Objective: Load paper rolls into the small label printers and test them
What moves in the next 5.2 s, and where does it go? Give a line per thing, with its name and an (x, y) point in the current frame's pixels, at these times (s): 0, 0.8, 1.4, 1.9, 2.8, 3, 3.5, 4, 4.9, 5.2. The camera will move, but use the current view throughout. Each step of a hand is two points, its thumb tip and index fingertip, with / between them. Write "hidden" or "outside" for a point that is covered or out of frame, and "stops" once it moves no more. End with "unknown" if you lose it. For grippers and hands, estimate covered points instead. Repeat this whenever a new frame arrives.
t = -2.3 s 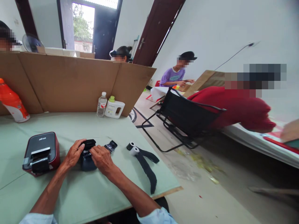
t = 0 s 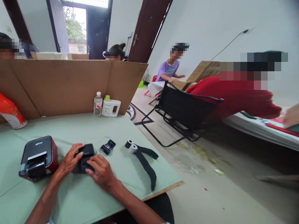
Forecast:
small dark blue label printer: (86, 159) (86, 159) (87, 157) (92, 147) (107, 133) (108, 133) (106, 136) stops
red and black label printer: (39, 158) (39, 158) (39, 158) (39, 158) (39, 158) (39, 158) (39, 158) (37, 160) (80, 163) (81, 162)
small black plastic cartridge: (108, 147) (108, 147) (108, 147) (115, 148) (118, 147) (117, 146) (117, 150) stops
left hand: (82, 152)/(85, 146) (84, 154)/(87, 147) (83, 173)/(85, 146) (90, 157)/(90, 136) (107, 142)/(104, 125) (106, 143)/(104, 126) (41, 153)/(26, 136) (37, 172)/(30, 155) (71, 184)/(68, 157) (66, 184)/(71, 162)
right hand: (86, 168)/(86, 162) (93, 158)/(90, 148) (98, 155)/(99, 144) (112, 153)/(111, 148) (115, 154)/(116, 149) (115, 153)/(115, 146) (98, 157)/(97, 146) (43, 179)/(47, 152) (87, 177)/(93, 153) (86, 178)/(92, 154)

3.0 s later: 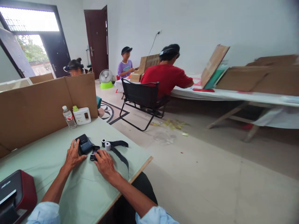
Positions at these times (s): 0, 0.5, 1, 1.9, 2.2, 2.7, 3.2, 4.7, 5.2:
red and black label printer: (16, 197) (16, 197) (8, 209) (59, 188) (59, 187) (58, 185) (58, 186) (59, 182) (58, 172)
left hand: (85, 155)/(79, 140) (4, 198)/outside (6, 223)/outside (51, 216)/(43, 188) (47, 219)/(46, 192) (49, 209)/(46, 190) (50, 206)/(48, 189) (49, 190)/(53, 179) unknown
right hand: (95, 161)/(93, 155) (77, 173)/(73, 163) outside/(19, 193) (69, 200)/(70, 172) (69, 201)/(69, 172) (67, 204)/(69, 171) (66, 204)/(70, 173) (67, 202)/(69, 168) (67, 202)/(69, 166)

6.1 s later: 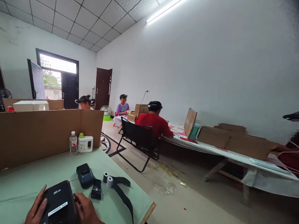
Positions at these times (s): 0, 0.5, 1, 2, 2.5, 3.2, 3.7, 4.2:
right hand: (75, 204)/(72, 196) (73, 206)/(69, 209) (74, 205)/(69, 210) (78, 198)/(74, 191) (116, 127)/(120, 119) (114, 129)/(119, 119) (111, 138)/(112, 127) (77, 219)/(73, 212)

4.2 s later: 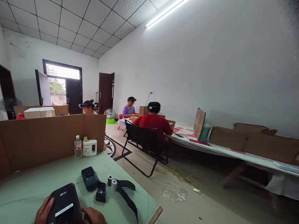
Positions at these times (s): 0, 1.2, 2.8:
red and black label printer: (65, 205) (66, 215) (63, 211)
left hand: (56, 208)/(53, 200) outside/(59, 210) outside/(56, 210)
right hand: (83, 219)/(79, 213) outside/(71, 213) outside/(67, 213)

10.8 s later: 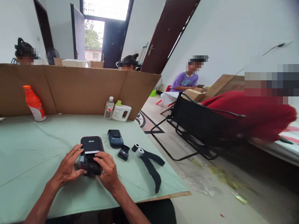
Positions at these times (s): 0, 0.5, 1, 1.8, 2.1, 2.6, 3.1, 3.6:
left hand: (82, 168)/(84, 150) (85, 170)/(86, 151) (84, 167)/(87, 154) (84, 164)/(86, 151) (83, 168)/(86, 153) (83, 167)/(85, 159) (84, 166)/(85, 161) (83, 144)/(86, 137)

